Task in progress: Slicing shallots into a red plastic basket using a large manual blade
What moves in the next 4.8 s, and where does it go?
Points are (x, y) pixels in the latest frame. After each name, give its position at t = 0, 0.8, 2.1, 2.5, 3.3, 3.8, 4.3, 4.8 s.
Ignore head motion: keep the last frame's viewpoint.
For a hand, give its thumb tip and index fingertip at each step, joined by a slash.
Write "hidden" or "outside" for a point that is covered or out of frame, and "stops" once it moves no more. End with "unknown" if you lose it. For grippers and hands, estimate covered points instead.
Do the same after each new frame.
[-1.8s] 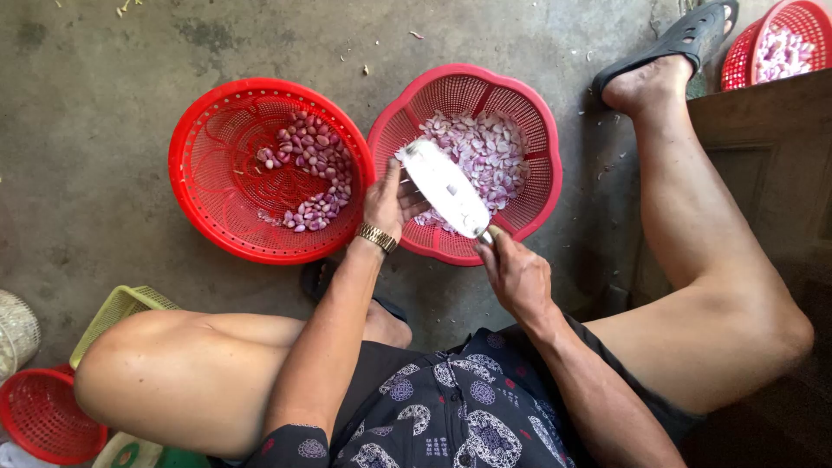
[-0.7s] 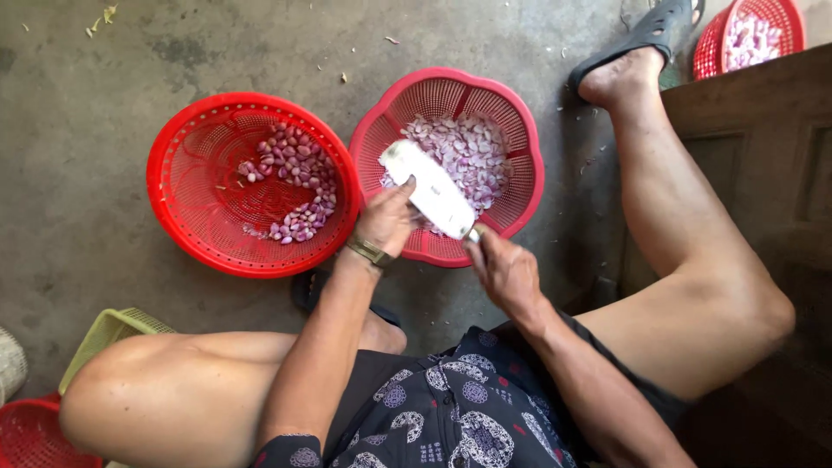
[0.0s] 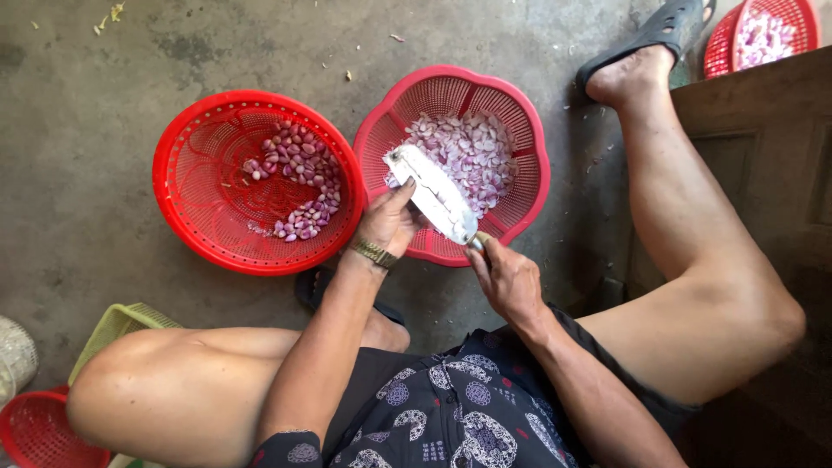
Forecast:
large metal slicing blade with handle: (434, 196) (446, 183) (437, 184) (436, 191) stops
left hand: (416, 176)/(425, 177) (330, 204)/(324, 197) (350, 173)/(353, 173) (405, 189)/(402, 179) (403, 175)/(408, 186) (409, 175)/(419, 188) (403, 170)/(414, 183) (410, 171)/(423, 177)

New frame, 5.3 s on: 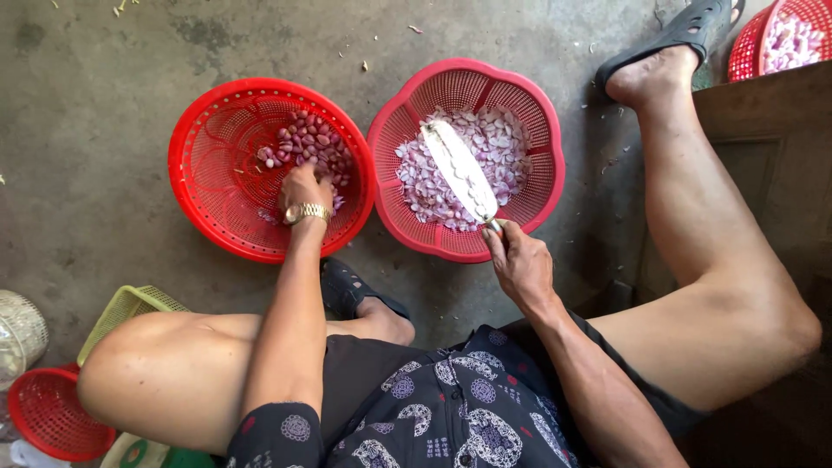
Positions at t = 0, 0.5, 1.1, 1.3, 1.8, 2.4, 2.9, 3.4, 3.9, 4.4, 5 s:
large metal slicing blade with handle: (460, 172) (455, 172) (450, 177) (442, 196) (449, 183) (442, 195) (458, 170) (447, 185) (448, 188) (465, 164) (456, 177)
left hand: (326, 179)/(318, 162) (334, 155)/(334, 157) (432, 178)/(443, 189) (414, 163)/(424, 178) (428, 175)/(433, 184) (422, 169)/(427, 171) (452, 179)/(455, 198) (424, 170)/(433, 183) (427, 171)/(440, 172) (446, 199)/(445, 186) (318, 180)/(320, 187)
right hand: (488, 234)/(494, 230) (483, 232)/(489, 230) (478, 235)/(487, 225) (475, 254)/(485, 243) (477, 242)/(486, 237) (475, 253)/(483, 246) (486, 231)/(494, 225) (477, 244)/(487, 235) (480, 248)/(487, 237) (488, 228)/(499, 223) (483, 235)/(490, 229)

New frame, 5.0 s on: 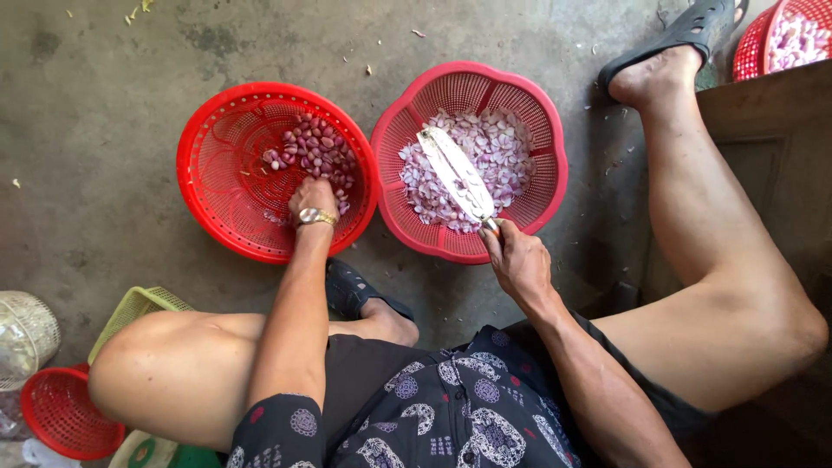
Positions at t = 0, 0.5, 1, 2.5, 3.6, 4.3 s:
large metal slicing blade with handle: (458, 175) (430, 188) (444, 189) (465, 165) (442, 185) (446, 179)
left hand: (323, 181)/(324, 188) (384, 166)/(394, 157) (420, 166)/(426, 177) (391, 177)/(387, 164) (390, 151)/(403, 163) (432, 179)/(436, 188)
right hand: (486, 233)/(493, 227) (470, 246)/(477, 229) (476, 248)/(485, 240) (491, 227)/(500, 220) (479, 242)/(488, 228) (478, 237)/(486, 224)

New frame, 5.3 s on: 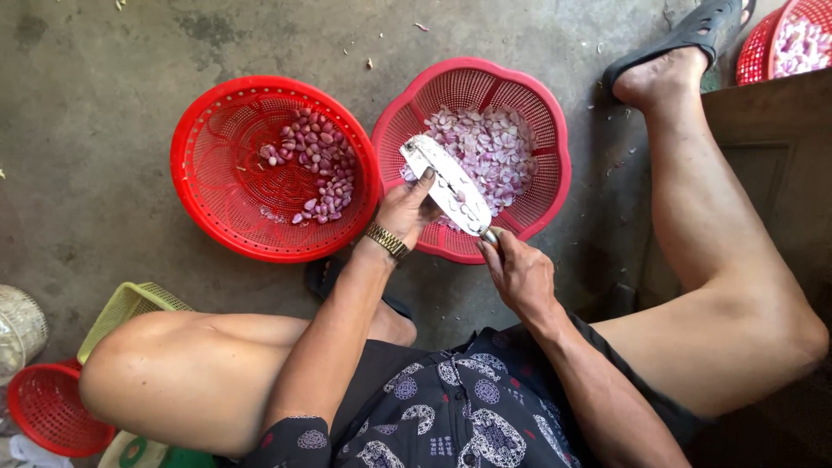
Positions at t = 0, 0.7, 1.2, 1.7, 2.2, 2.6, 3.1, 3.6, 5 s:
large metal slicing blade with handle: (447, 186) (455, 181) (457, 181) (463, 179) (457, 180) (447, 195) (447, 193) (448, 191) (459, 173)
left hand: (435, 172)/(440, 180) (337, 203)/(328, 195) (334, 180)/(328, 187) (407, 171)/(410, 165) (435, 172)/(445, 185) (422, 166)/(427, 181) (431, 173)/(435, 181) (430, 174)/(441, 175) (310, 164)/(310, 168)

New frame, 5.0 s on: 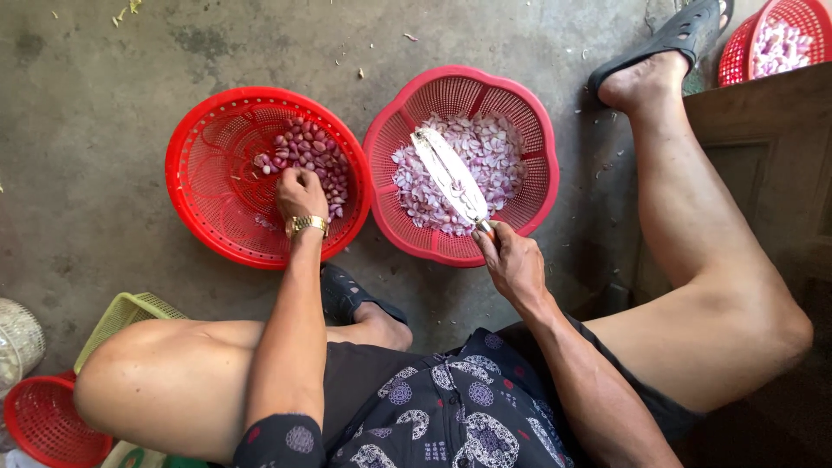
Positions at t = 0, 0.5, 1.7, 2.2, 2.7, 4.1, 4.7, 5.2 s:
large metal slicing blade with handle: (451, 177) (436, 204) (437, 198) (466, 166) (460, 168) (450, 181) (442, 191) (443, 192)
left hand: (305, 171)/(305, 176) (388, 173)/(401, 178) (425, 172)/(433, 174) (461, 208)/(458, 203) (325, 190)/(322, 193) (420, 174)/(433, 186) (419, 174)/(430, 181) (426, 175)/(435, 180)
right hand: (479, 235)/(485, 228) (470, 256)/(479, 241) (470, 254)/(479, 246) (490, 228)/(500, 221) (483, 229)/(493, 222) (481, 240)/(488, 230) (476, 249)/(484, 238) (477, 249)/(485, 238)

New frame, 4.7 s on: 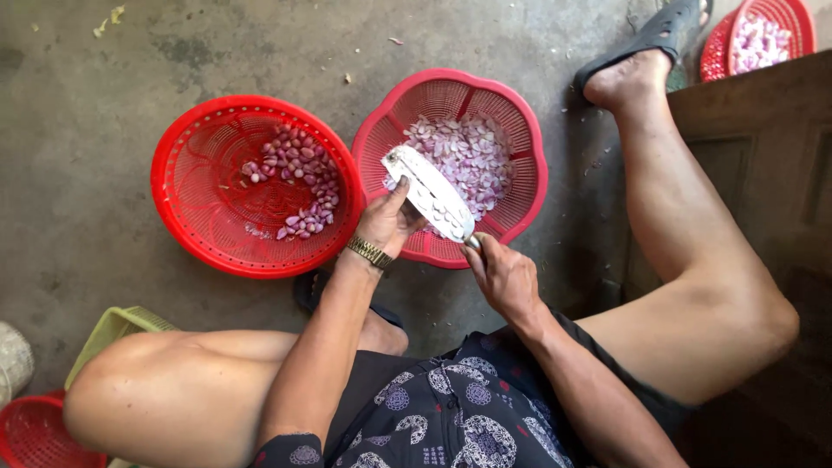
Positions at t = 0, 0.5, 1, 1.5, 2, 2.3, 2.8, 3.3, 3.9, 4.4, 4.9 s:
large metal slicing blade with handle: (432, 195) (432, 195) (444, 171) (436, 177) (445, 178) (434, 184) (439, 183) (441, 185) (453, 164) (442, 171) (436, 183)
left hand: (408, 179)/(419, 185) (415, 180)/(424, 184) (423, 189)/(415, 174) (454, 211)/(446, 197) (405, 200)/(404, 194) (434, 198)/(420, 181) (450, 220)/(447, 210) (420, 208)/(421, 202) (389, 174)/(389, 181) (320, 208)/(315, 206) (400, 182)/(399, 179)
right hand: (467, 251)/(475, 240) (468, 252)/(476, 241) (478, 232)/(491, 223) (470, 239)/(482, 233) (486, 242)/(494, 219) (475, 243)/(481, 222) (475, 241)/(486, 223) (479, 245)/(486, 221) (481, 229)/(490, 214) (473, 235)/(483, 213) (470, 241)/(478, 224)

